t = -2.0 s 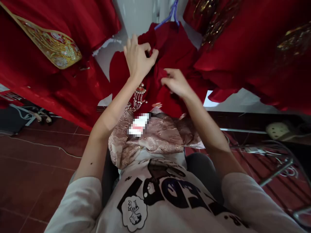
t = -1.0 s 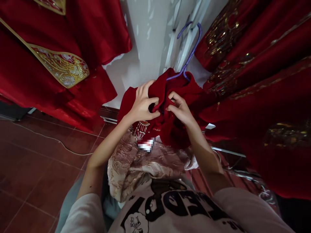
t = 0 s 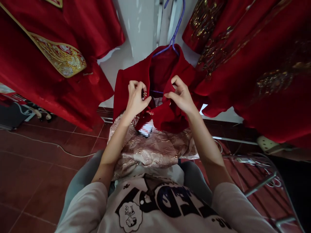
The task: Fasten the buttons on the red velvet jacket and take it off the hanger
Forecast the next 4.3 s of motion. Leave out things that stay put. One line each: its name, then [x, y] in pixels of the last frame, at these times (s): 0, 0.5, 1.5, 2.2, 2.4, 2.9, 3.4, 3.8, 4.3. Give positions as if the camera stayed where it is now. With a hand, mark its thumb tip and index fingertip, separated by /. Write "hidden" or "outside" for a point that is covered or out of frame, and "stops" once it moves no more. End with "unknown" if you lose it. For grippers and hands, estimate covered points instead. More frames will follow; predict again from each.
left hand: [150, 96]/[148, 90] [151, 95]/[153, 86] [154, 99]/[155, 95] [156, 99]/[158, 97] [156, 99]/[158, 98] [158, 106]/[156, 99] [160, 120]/[158, 116] [167, 121]/[168, 109] [161, 116]/[157, 111]
right hand: [160, 93]/[169, 88] [156, 100]/[164, 93] [159, 94]/[158, 89] [158, 98]/[158, 91] [158, 98]/[158, 93] [158, 110]/[165, 96] [159, 120]/[163, 115] [165, 127]/[169, 109] [160, 126]/[168, 112]

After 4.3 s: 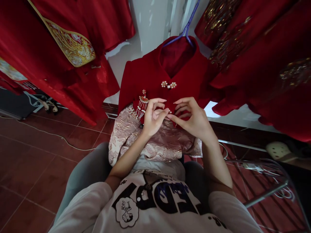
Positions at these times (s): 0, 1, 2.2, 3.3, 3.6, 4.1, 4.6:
left hand: [169, 107]/[164, 102] [148, 100]/[144, 94] [146, 100]/[143, 96] [151, 116]/[144, 104] [143, 114]/[135, 99] [152, 111]/[137, 97] [140, 120]/[139, 108]
right hand: [167, 118]/[176, 104] [159, 99]/[157, 95] [152, 97]/[149, 92] [160, 119]/[161, 116] [163, 119]/[164, 116] [167, 120]/[170, 116] [161, 119]/[163, 120]

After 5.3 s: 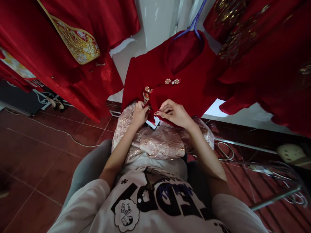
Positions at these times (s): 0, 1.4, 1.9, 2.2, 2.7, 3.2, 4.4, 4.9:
left hand: [147, 113]/[149, 110] [142, 108]/[145, 106] [148, 109]/[151, 102] [151, 111]/[151, 101] [147, 106]/[150, 102] [150, 105]/[150, 104] [156, 108]/[155, 107] [153, 109]/[155, 107]
right hand: [156, 114]/[162, 110] [153, 107]/[154, 105] [153, 108]/[155, 106] [155, 107]/[156, 106] [159, 107]/[157, 106] stops

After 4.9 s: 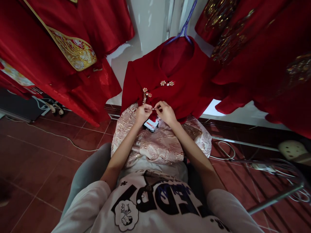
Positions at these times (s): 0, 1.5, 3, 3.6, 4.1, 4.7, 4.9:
red velvet jacket: [168, 83] [167, 83] [170, 85] [172, 86] [168, 88] [169, 70] [168, 70]
left hand: [151, 111]/[152, 108] [154, 110]/[154, 109] [163, 86]/[162, 84] [171, 83]/[171, 84] [167, 83]/[166, 78] [144, 76]/[136, 59] [129, 62]/[123, 51]
right hand: [157, 109]/[155, 109] [156, 113]/[157, 110] [173, 114]/[177, 108] [187, 105]/[192, 101] [166, 62]/[168, 55] [186, 72]/[195, 72] [197, 68]/[203, 69]

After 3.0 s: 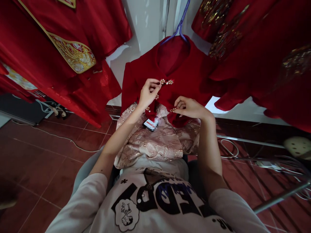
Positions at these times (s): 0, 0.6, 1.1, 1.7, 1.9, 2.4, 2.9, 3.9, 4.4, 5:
red velvet jacket: [167, 84] [168, 85] [165, 87] [166, 70] [165, 70] [165, 78] [170, 98] stops
pink brocade dress: [155, 140] [155, 140] [155, 140] [155, 140] [155, 140] [155, 132] [156, 134] stops
left hand: [161, 85]/[160, 84] [169, 83]/[169, 83] [165, 83]/[164, 78] [142, 76]/[134, 60] [127, 63]/[121, 53] [129, 80]/[125, 82] unknown
right hand: [172, 113]/[176, 107] [184, 103]/[189, 99] [162, 62]/[164, 55] [183, 71]/[192, 70] [193, 67]/[200, 67] [208, 70]/[212, 76] [200, 71]/[199, 66] [212, 104]/[211, 104] [212, 82]/[213, 80] [225, 85]/[225, 85]

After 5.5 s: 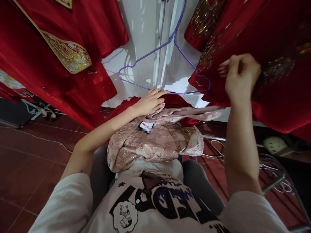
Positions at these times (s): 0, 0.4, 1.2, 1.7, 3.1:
left hand: [162, 106]/[163, 106] [160, 106]/[164, 106] [158, 106]/[159, 107] [157, 107]/[158, 108] [162, 97]/[158, 100]
right hand: [233, 59]/[221, 67] [209, 117]/[214, 114] [219, 94]/[218, 93] [218, 91]/[217, 90] [197, 72]/[195, 72]

